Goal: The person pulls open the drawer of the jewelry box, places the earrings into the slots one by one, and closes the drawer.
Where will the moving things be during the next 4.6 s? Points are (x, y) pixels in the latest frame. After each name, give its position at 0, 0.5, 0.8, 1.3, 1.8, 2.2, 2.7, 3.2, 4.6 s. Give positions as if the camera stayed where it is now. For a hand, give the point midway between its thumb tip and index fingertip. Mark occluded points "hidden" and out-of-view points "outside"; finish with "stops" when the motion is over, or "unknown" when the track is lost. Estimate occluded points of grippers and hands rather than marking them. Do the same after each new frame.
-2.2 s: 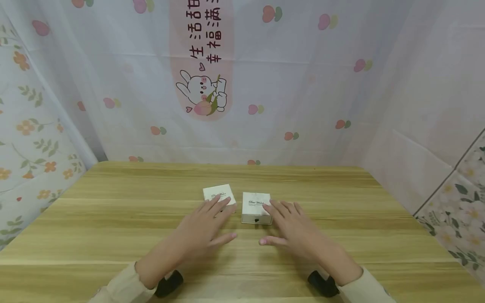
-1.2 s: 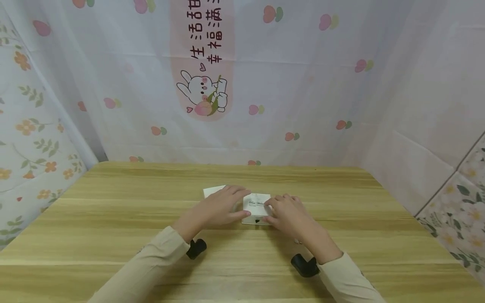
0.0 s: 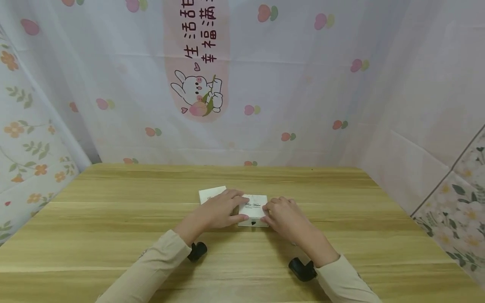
white jewelry box sleeve: (253, 208) (253, 209) (251, 211) (250, 214) (250, 217) (249, 218) (247, 221) (246, 223) (243, 228)
white drawer with black lining: (254, 222) (253, 223) (252, 225) (251, 229) (250, 232) (248, 235) (247, 238) (246, 240) (243, 245)
left hand: (251, 210) (250, 210) (249, 212) (248, 215) (246, 219) (245, 220) (243, 224) (242, 226) (239, 231)
right hand: (266, 216) (265, 217) (264, 220) (265, 226) (265, 229) (263, 231) (263, 234) (262, 237) (260, 243)

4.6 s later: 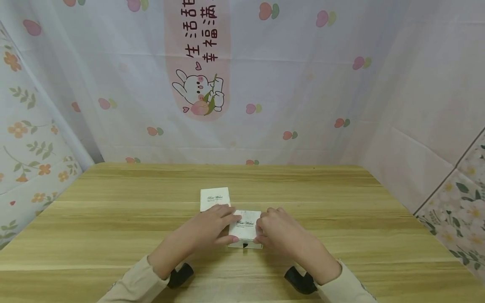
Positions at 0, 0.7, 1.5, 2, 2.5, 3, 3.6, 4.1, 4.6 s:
white jewelry box sleeve: (245, 226) (243, 230) (242, 231) (242, 233) (239, 235) (237, 237) stops
left hand: (241, 230) (240, 233) (239, 234) (238, 236) (229, 242) (223, 245) (225, 235) (235, 232) (236, 236)
right hand: (262, 242) (261, 245) (260, 248) (261, 248) (253, 250) (247, 255) stops

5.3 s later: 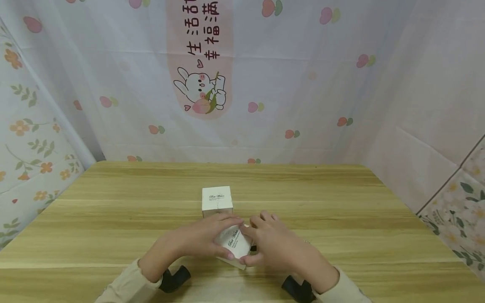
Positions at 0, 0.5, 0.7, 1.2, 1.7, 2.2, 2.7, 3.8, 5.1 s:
white jewelry box sleeve: (235, 243) (234, 244) (233, 244) (230, 245) (227, 248) (224, 251) stops
left hand: (241, 240) (241, 241) (241, 242) (238, 245) (232, 249) (229, 252) stops
right hand: (242, 246) (246, 246) (248, 245) (246, 244) (240, 247) (238, 249) (238, 247) (246, 255) (251, 253)

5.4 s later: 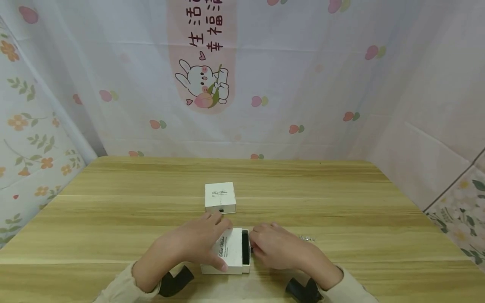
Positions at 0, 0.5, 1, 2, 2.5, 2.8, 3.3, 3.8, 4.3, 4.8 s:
right hand: (258, 252) (259, 253) (260, 253) (243, 250) (244, 250) (244, 250) (245, 250) (249, 251) (251, 251) (253, 252)

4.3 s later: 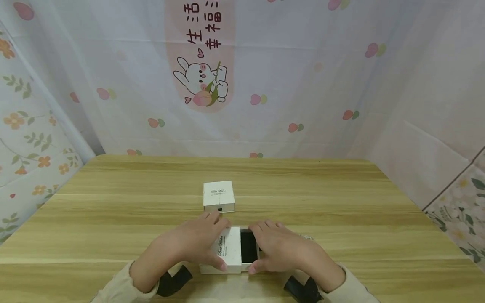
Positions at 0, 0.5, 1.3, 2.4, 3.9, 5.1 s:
white jewelry box sleeve: (224, 248) (225, 248) (225, 248) (224, 248) (225, 249) (236, 253)
white drawer with black lining: (249, 249) (251, 249) (253, 250) (256, 250) (261, 249) (261, 249)
left hand: (230, 250) (230, 250) (229, 250) (230, 250) (230, 251) (254, 247)
right hand: (250, 250) (252, 251) (257, 252) (267, 255) (275, 256) (276, 257)

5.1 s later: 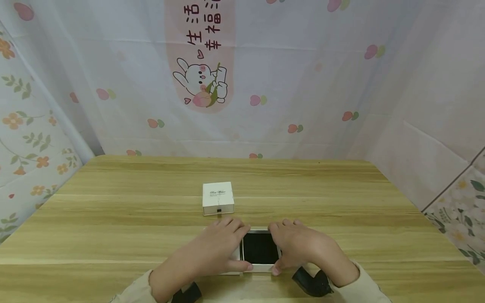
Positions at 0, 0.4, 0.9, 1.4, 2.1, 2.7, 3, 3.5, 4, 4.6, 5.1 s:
small silver earring: hidden hidden hidden (301, 238) (301, 239) (299, 238) (298, 236) (297, 235) (295, 233) (280, 227) (262, 242)
right hand: (275, 258) (275, 256) (276, 245) (302, 226) (306, 240) (305, 242) (306, 240) (303, 240) (301, 237) (285, 229) (266, 245)

